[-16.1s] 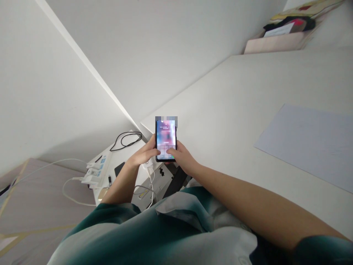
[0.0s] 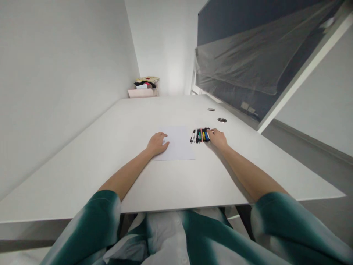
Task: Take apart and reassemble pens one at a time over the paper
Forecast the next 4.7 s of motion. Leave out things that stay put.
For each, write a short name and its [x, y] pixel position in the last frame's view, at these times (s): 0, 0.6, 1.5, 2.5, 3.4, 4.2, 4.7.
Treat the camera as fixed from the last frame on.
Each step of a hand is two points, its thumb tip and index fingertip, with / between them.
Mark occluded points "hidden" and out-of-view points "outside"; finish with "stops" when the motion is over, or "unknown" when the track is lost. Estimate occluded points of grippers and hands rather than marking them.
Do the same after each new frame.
bunch of colored pens: [201, 135] [206, 132] [122, 138] [127, 141] stops
left hand: [169, 143]/[169, 137] [214, 134]/[201, 127] [127, 139]/[121, 127] [137, 141]/[130, 136] [136, 136]/[131, 133] [145, 142]/[143, 138] [144, 142]/[141, 138]
right hand: [209, 130]/[210, 132] [224, 126]/[220, 129] [220, 129]/[218, 132] [213, 132]/[212, 135] [211, 133]/[211, 136] stops

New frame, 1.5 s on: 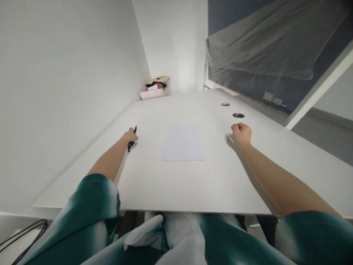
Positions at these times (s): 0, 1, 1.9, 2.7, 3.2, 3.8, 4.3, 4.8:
bunch of colored pens: [132, 139] [137, 142] [138, 140] [137, 140] [138, 139] [138, 139] stops
left hand: [138, 139]/[133, 128] [147, 142]/[140, 136] [146, 137]/[142, 134] [155, 142]/[153, 138] [153, 142]/[151, 138] [151, 141]/[145, 136] [150, 142]/[141, 134] [151, 141]/[144, 133]
right hand: [235, 126]/[232, 129] [226, 130]/[225, 134] [224, 131]/[223, 135] stops

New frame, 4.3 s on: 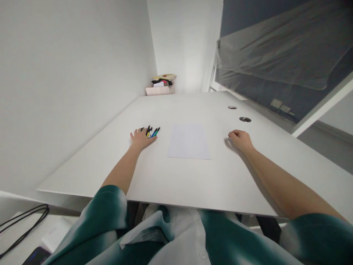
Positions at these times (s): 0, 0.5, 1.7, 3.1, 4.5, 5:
left hand: [156, 137]/[148, 129] [157, 137]/[150, 128] [156, 137]/[155, 132] [170, 141]/[170, 137] [173, 144]/[172, 138] [173, 142]/[171, 137]
right hand: [230, 134]/[228, 138] [229, 134]/[228, 138] [228, 135]/[227, 139] [211, 142]/[212, 139] stops

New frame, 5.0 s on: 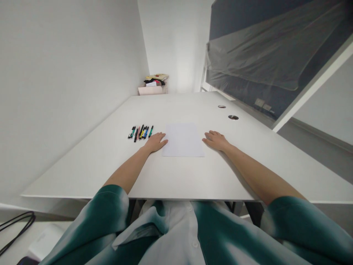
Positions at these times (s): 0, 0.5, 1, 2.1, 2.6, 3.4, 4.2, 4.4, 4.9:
green and black pen: [151, 132] [151, 132] [151, 131] [172, 132] [184, 133] [181, 135] stops
left hand: [167, 141]/[165, 135] [161, 137]/[157, 131] [161, 137]/[155, 135] [173, 141]/[176, 131] [177, 139]/[177, 128] [172, 135]/[171, 135] stops
right hand: [203, 139]/[204, 136] [203, 139]/[204, 136] [203, 140]/[204, 135] [198, 136]/[196, 130] [193, 132]/[192, 133] [193, 134]/[194, 133] [192, 136]/[194, 135] stops

